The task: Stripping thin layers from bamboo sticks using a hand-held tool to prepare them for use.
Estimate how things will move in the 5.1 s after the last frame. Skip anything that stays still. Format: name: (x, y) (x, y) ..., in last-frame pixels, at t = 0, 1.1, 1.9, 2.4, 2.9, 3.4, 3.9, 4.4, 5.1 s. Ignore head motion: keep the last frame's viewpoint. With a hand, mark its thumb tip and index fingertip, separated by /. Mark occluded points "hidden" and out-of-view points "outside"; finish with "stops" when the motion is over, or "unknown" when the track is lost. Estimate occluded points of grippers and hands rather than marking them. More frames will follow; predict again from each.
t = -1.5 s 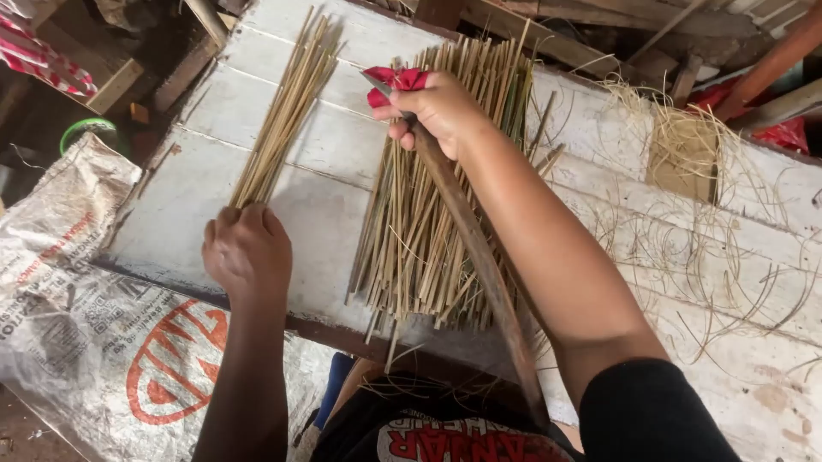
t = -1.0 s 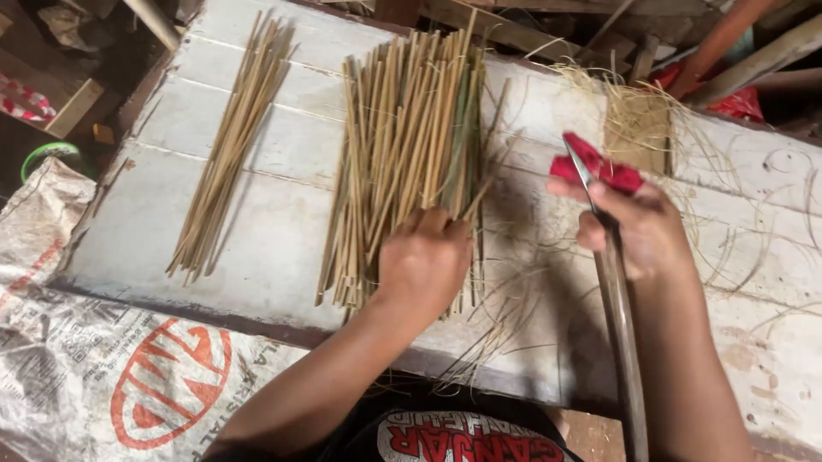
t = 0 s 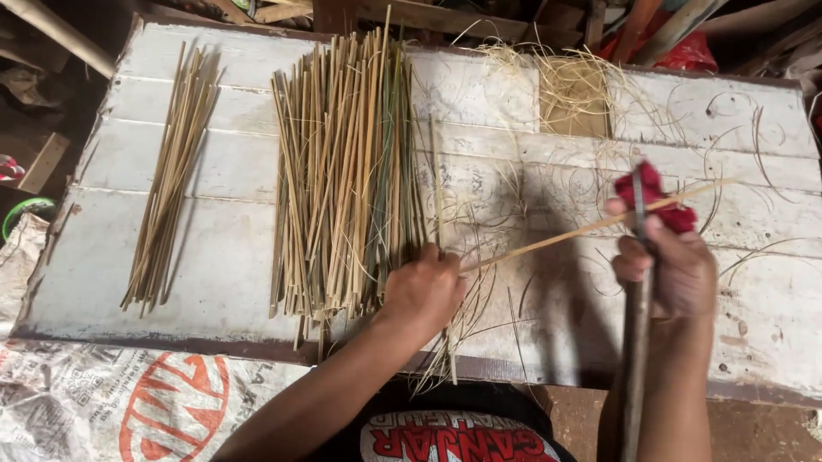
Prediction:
long-handled knife: (637, 314) (493, 354) (504, 340) (473, 353) (469, 367) (592, 304) (610, 293) (625, 301) (562, 328)
thin bamboo stick: (578, 232) (496, 233) (466, 240) (467, 233) (473, 243) (463, 248) (476, 259) (483, 267) (477, 248)
left hand: (459, 274)/(451, 266) (419, 300)/(429, 295) (399, 331)/(408, 316) (396, 318)/(408, 316) (404, 326)/(417, 320) (394, 330)/(403, 324) (395, 327)/(402, 323) (400, 337)/(407, 328) (400, 331)/(405, 323)
right hand: (645, 223)/(637, 173) (448, 300)/(434, 289) (456, 278)/(430, 258) (423, 307)/(401, 284) (422, 329)/(417, 332) (578, 204)/(569, 249) (607, 184)/(587, 151) (615, 179)/(608, 192) (527, 253)/(531, 186)

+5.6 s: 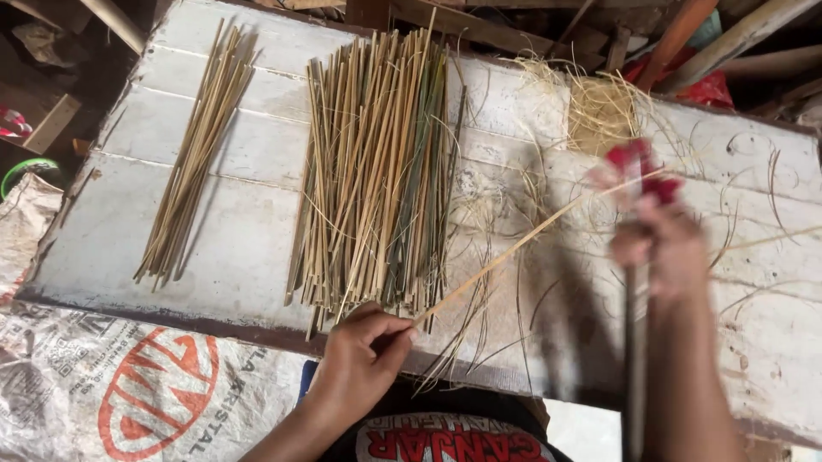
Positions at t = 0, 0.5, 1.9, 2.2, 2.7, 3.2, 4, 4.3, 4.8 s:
long-handled knife: (636, 314) (633, 311) (509, 360) (582, 330) (653, 316) (628, 325) (576, 336) (604, 335) (583, 340)
left hand: (410, 338)/(417, 330) (413, 331)/(415, 329) (425, 299)/(431, 294) (426, 324)/(427, 291) (414, 326)/(421, 312) (420, 336)/(423, 340) (420, 308)/(428, 298) (427, 324)/(432, 319) (422, 320)/(426, 315)
right hand: (633, 207)/(643, 219) (643, 202)/(607, 155) (463, 299)/(452, 294) (558, 241)/(546, 217) (667, 185)/(666, 134) (609, 197)/(600, 203) (554, 243)/(544, 257) (578, 236)/(551, 205) (556, 254)/(538, 239)

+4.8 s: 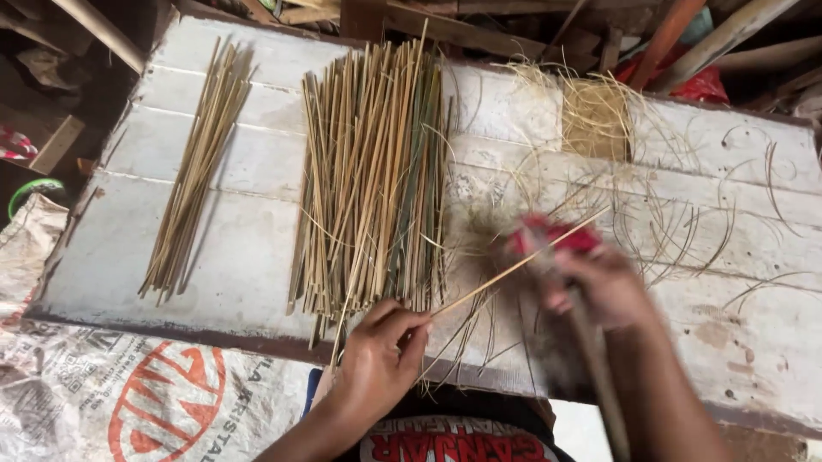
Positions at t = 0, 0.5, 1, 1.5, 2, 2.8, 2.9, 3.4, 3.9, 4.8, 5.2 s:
long-handled knife: (586, 340) (611, 326) (596, 332) (593, 334) (581, 339) (553, 345) (512, 367) (560, 361) (627, 358) (667, 363) (641, 362)
thin bamboo stick: (516, 266) (505, 268) (508, 265) (509, 269) (502, 269) (378, 357) (381, 352) (378, 355) (537, 242) (576, 187) (567, 213)
left hand: (425, 326)/(428, 320) (417, 325)/(420, 322) (409, 316)/(419, 318) (417, 314)/(413, 311) (414, 313)/(405, 313) (433, 320)/(439, 319) (439, 316)/(441, 315) (437, 323)/(440, 323) (552, 217)/(566, 222) (581, 165)/(583, 163) outside
right hand: (555, 255)/(537, 241) (586, 226)/(559, 204) (573, 244)/(550, 211) (571, 242)/(548, 212) (554, 256)/(533, 233) (530, 274)/(515, 227) (476, 312)/(465, 271) (535, 284)/(523, 261) (637, 294)/(618, 261) (694, 303)/(676, 266) (655, 311)/(632, 276)

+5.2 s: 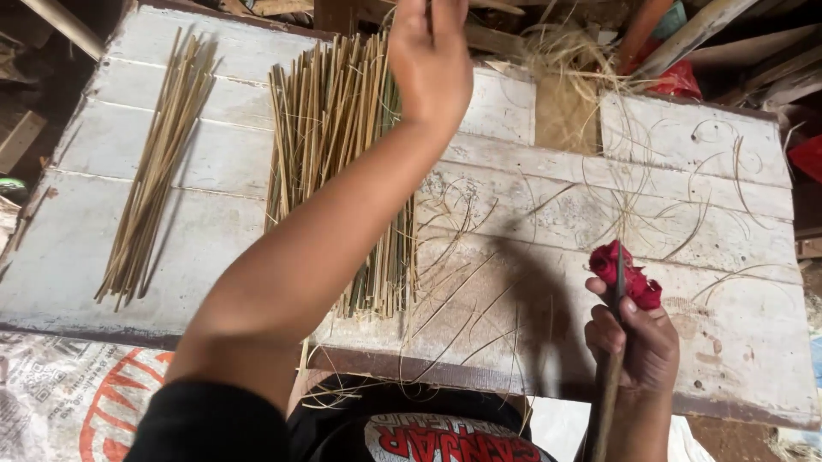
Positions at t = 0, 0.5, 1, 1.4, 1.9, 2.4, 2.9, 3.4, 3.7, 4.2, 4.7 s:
long-handled knife: (613, 357) (596, 344) (529, 379) (607, 330) (578, 345) (505, 365) (486, 372) (488, 374) (558, 350) (512, 378) (474, 380)
thin bamboo stick: (536, 209) (518, 255) (519, 261) (481, 272) (480, 278) (490, 265) (487, 268) (487, 261) (478, 264) (487, 270) (463, 286)
left hand: outside (347, 215)/(370, 212) (449, 305)/(448, 303) (410, 328)/(414, 308) (420, 339)/(428, 331) (425, 331)/(434, 322) (423, 333)/(436, 334) (423, 328)/(432, 330) (418, 338)/(428, 338) (421, 334)/(428, 329) (414, 325)/(428, 316)
right hand: (625, 306)/(604, 271) (604, 273)/(597, 245) (497, 282)/(497, 288) (609, 233)/(602, 176) (559, 270)/(545, 199) (462, 306)/(460, 266) (444, 318)/(422, 293) (442, 315)/(418, 290) (539, 264)/(548, 230) (466, 312)/(460, 275) (435, 330)/(416, 314)

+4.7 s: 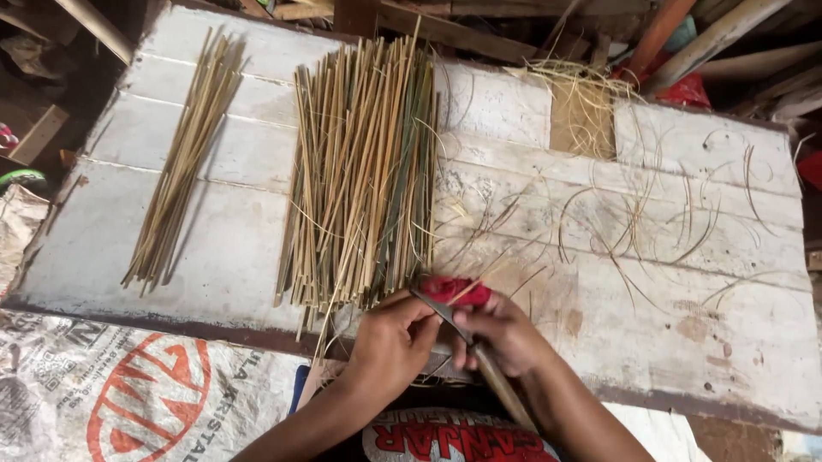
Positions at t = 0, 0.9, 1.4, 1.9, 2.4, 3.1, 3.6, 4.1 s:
long-handled knife: (491, 370) (494, 365) (504, 360) (548, 346) (542, 344) (505, 365) (509, 361) (569, 348)
thin bamboo stick: (482, 277) (488, 272) (492, 266) (482, 271) (487, 270) (387, 344) (356, 353) (436, 375)
left hand: (432, 314)/(447, 306) (429, 301)/(439, 301) (422, 313)/(422, 323) (400, 314)/(407, 331) (400, 308)/(408, 329) (429, 320)/(435, 319) (426, 311)/(421, 320) (424, 298)/(416, 292)
right hand: (453, 320)/(433, 305) (455, 314)/(434, 293) (467, 301)/(446, 274) (521, 266)/(509, 242) (512, 274)/(488, 243) (469, 304)/(445, 268) (481, 297)/(455, 236) (597, 267)/(537, 230)

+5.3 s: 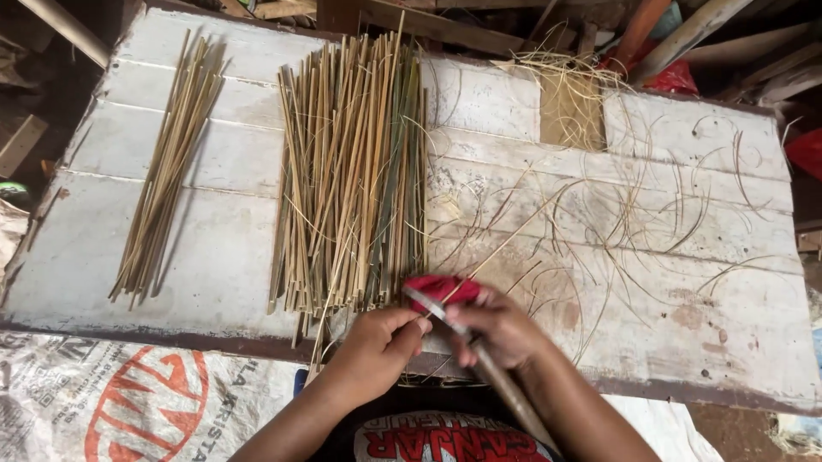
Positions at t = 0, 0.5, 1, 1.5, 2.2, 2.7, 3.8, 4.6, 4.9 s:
long-handled knife: (488, 366) (478, 367) (540, 340) (557, 314) (550, 322) (550, 330) (551, 345) (599, 329) (521, 362)
thin bamboo stick: (491, 257) (465, 271) (424, 311) (160, 164) hidden hidden hidden hidden hidden
thin bamboo stick: hidden hidden hidden hidden hidden (364, 167) (326, 247) (523, 270) (551, 214)
left hand: (425, 328)/(433, 344) (416, 322)/(434, 315) (340, 375)/(342, 399) (131, 254)/(140, 255) (192, 214)/(158, 195) (367, 226)/(363, 229) (258, 269)/(235, 253) (417, 324)/(422, 303) (449, 297)/(458, 284)
right hand: (442, 316)/(417, 293) (430, 320)/(413, 311) (508, 270)/(507, 280) (541, 252)/(511, 250) (537, 267)/(508, 254) (545, 271)/(530, 260) (547, 280)/(524, 273) (600, 251)/(582, 243) (475, 296)/(465, 288)

